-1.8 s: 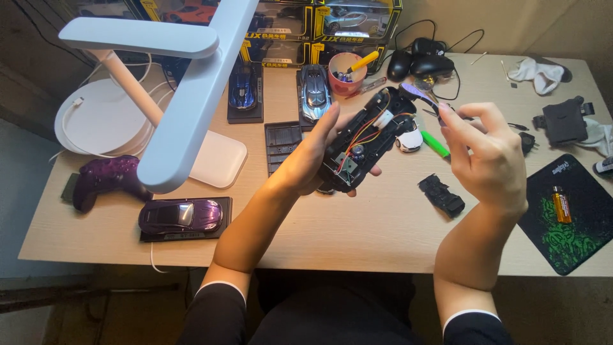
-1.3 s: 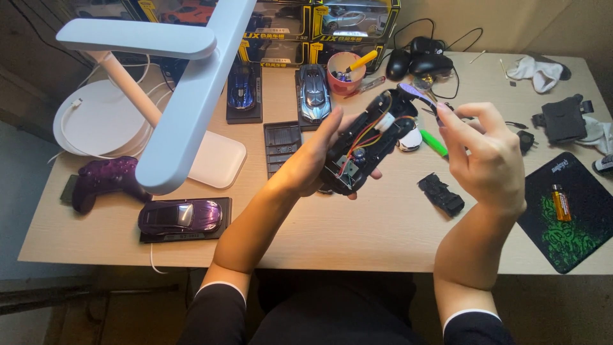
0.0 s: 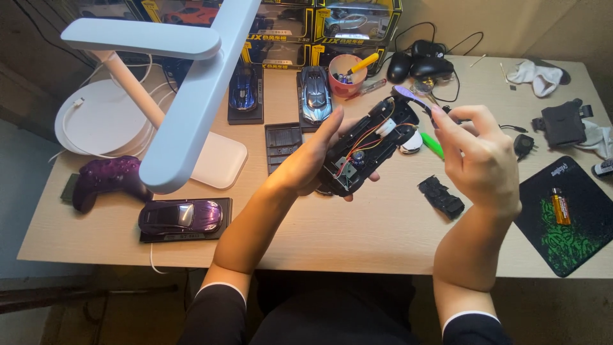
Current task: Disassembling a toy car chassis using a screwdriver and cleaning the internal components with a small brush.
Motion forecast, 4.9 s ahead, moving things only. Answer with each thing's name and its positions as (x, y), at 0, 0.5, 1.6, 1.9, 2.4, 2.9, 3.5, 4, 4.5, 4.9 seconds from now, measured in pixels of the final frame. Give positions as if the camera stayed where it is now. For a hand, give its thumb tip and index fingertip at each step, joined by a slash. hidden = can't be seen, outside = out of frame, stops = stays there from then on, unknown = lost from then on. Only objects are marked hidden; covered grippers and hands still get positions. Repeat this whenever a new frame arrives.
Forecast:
left hand: (341, 108)/(385, 125) (339, 107)/(382, 122) (353, 116)/(394, 133) (334, 104)/(379, 115) (340, 111)/(385, 125) (341, 110)/(385, 122) stops

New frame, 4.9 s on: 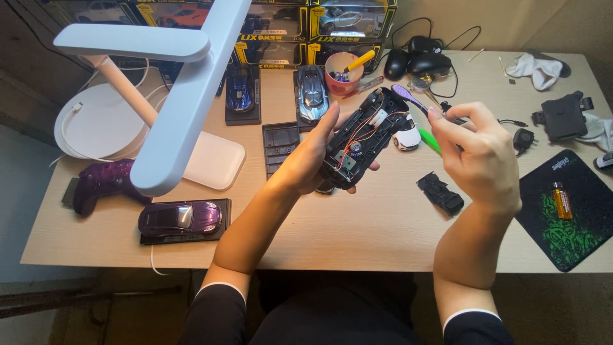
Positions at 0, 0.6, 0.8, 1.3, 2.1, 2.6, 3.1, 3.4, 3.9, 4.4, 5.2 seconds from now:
black toy car chassis with wires: (365, 138) (367, 137) (368, 136) (348, 103) (356, 118) (355, 114) (360, 120) stops
purple and black toothbrush: (432, 116) (430, 114) (444, 107) (415, 122) (410, 136) (411, 125) (403, 123) (384, 144) (397, 123) (408, 121) (419, 117)
left hand: (338, 105)/(380, 115) (339, 105)/(381, 117) (341, 106)/(381, 116) (320, 93)/(365, 94) (333, 100)/(371, 98) (329, 99)/(369, 99) (334, 103)/(372, 99) (309, 95)/(370, 94) (314, 94)/(370, 96) (312, 96)/(369, 95) (312, 96)/(366, 92)
right hand: (434, 122)/(427, 117) (429, 120)/(424, 116) (446, 118)/(444, 100) (420, 137)/(415, 117) (418, 147)/(411, 130) (416, 148)/(407, 130) (412, 142)/(411, 124) (403, 150)/(398, 147) (408, 142)/(404, 134) (418, 135)/(418, 128) (422, 131)/(423, 126)

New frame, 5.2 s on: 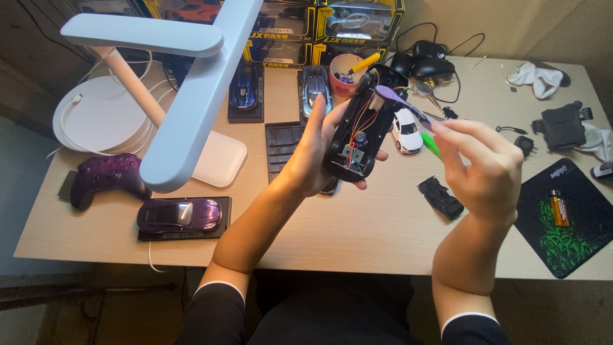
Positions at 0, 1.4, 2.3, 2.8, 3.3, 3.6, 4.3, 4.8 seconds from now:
black toy car chassis with wires: (365, 124) (370, 128) (360, 120) (354, 115) (354, 119) (357, 121) stops
purple and black toothbrush: (426, 122) (437, 113) (437, 133) (423, 142) (409, 151) stops
left hand: (321, 97)/(373, 95) (330, 104)/(380, 103) (321, 98)/(367, 93) (314, 94)/(362, 89) (307, 93)/(360, 99) (305, 93)/(363, 100) stops
right hand: (429, 136)/(431, 130) (449, 126)/(445, 121) (451, 141)/(449, 137) (432, 155)/(430, 146) (421, 158)/(422, 148) (415, 162)/(417, 153) (409, 167)/(415, 154) (407, 164)/(413, 148)

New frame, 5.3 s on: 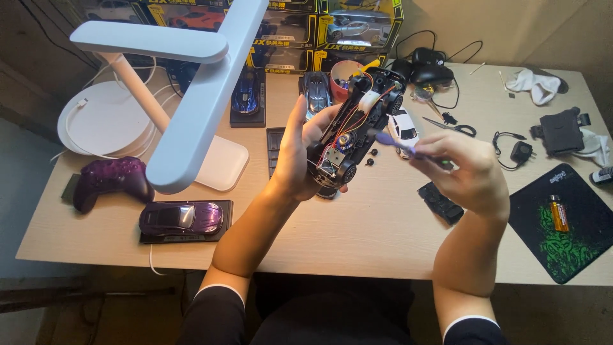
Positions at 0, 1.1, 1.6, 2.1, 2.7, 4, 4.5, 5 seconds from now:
black toy car chassis with wires: (355, 127) (368, 132) (369, 143) (375, 151) (370, 146) (370, 205) (369, 206) (363, 206)
purple and black toothbrush: (414, 152) (459, 128) (447, 127) (442, 130) (449, 126) (418, 178) (397, 164) (400, 158)
left hand: (305, 99)/(360, 109) (339, 108)/(374, 111) (336, 108)/(374, 126) (344, 113)/(379, 135) (337, 109)/(372, 133) (379, 231)/(361, 197) (367, 237)/(356, 189) (363, 224)/(360, 188)
right hand: (410, 167)/(415, 153) (471, 137)/(466, 129) (457, 136)/(452, 128) (450, 142)/(450, 132) (457, 140)/(456, 131) (421, 188)/(419, 178) (397, 175)/(401, 174) (402, 171)/(405, 167)

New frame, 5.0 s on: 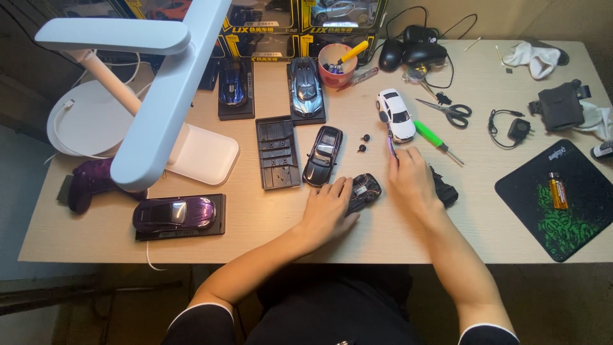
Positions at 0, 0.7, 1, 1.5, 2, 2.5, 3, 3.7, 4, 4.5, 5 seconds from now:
purple and black toothbrush: (392, 146) (399, 137) (445, 129) (425, 98) (374, 121) (358, 123) (358, 122) (348, 132) (357, 122) (367, 109) (374, 106)
black toy car body shell: (323, 155) (325, 149) (333, 137) (308, 86) (312, 98) (326, 106) (324, 105) (326, 107) (326, 110) stops
left hand: (355, 215)/(350, 179) (334, 165)/(326, 133) (347, 142)/(334, 119) (300, 69)/(311, 68) (318, 92)/(314, 66) (331, 102)/(330, 74) (331, 103)/(328, 73) (332, 107)/(334, 94) (336, 111)/(334, 86) (335, 106)/(338, 77) (330, 105)/(339, 78)
right hand: (393, 159)/(396, 154) (396, 151)/(401, 147) (432, 136)/(446, 125) (418, 114)/(444, 59) (371, 126)/(358, 97) (361, 133)/(339, 114) (363, 131)/(339, 113) (358, 133)/(336, 120) (364, 127)/(343, 111) (377, 109)/(359, 100) (371, 109)/(367, 96)

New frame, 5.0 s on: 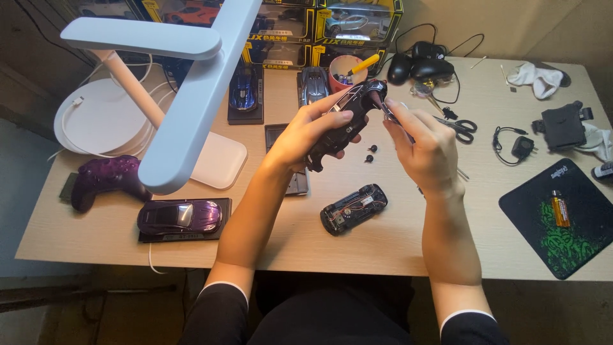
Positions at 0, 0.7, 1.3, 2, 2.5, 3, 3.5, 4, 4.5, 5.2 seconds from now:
purple and black toothbrush: (393, 116) (393, 117) (389, 129) (382, 140) (375, 152) (373, 156) (377, 156) (388, 148) (383, 157) (385, 155)
black toy car body shell: (345, 122) (346, 121) (344, 111) (350, 116) (355, 116) (357, 117) (362, 120) (369, 125) stops
left hand: (352, 113)/(359, 87) (353, 111)/(358, 88) (354, 120)/(349, 74) (364, 135)/(359, 81) (367, 146)/(358, 83) (365, 146)/(358, 86) (369, 149)/(364, 89) (371, 154)/(368, 92) stops
right hand: (389, 119)/(386, 106) (394, 118)/(389, 111) (391, 134)/(382, 110) (387, 146)/(373, 126) (380, 158)/(361, 139) (380, 161)/(361, 144) (381, 161)/(363, 145) (387, 157)/(369, 143) (386, 161)/(369, 148) (388, 158)/(373, 147)

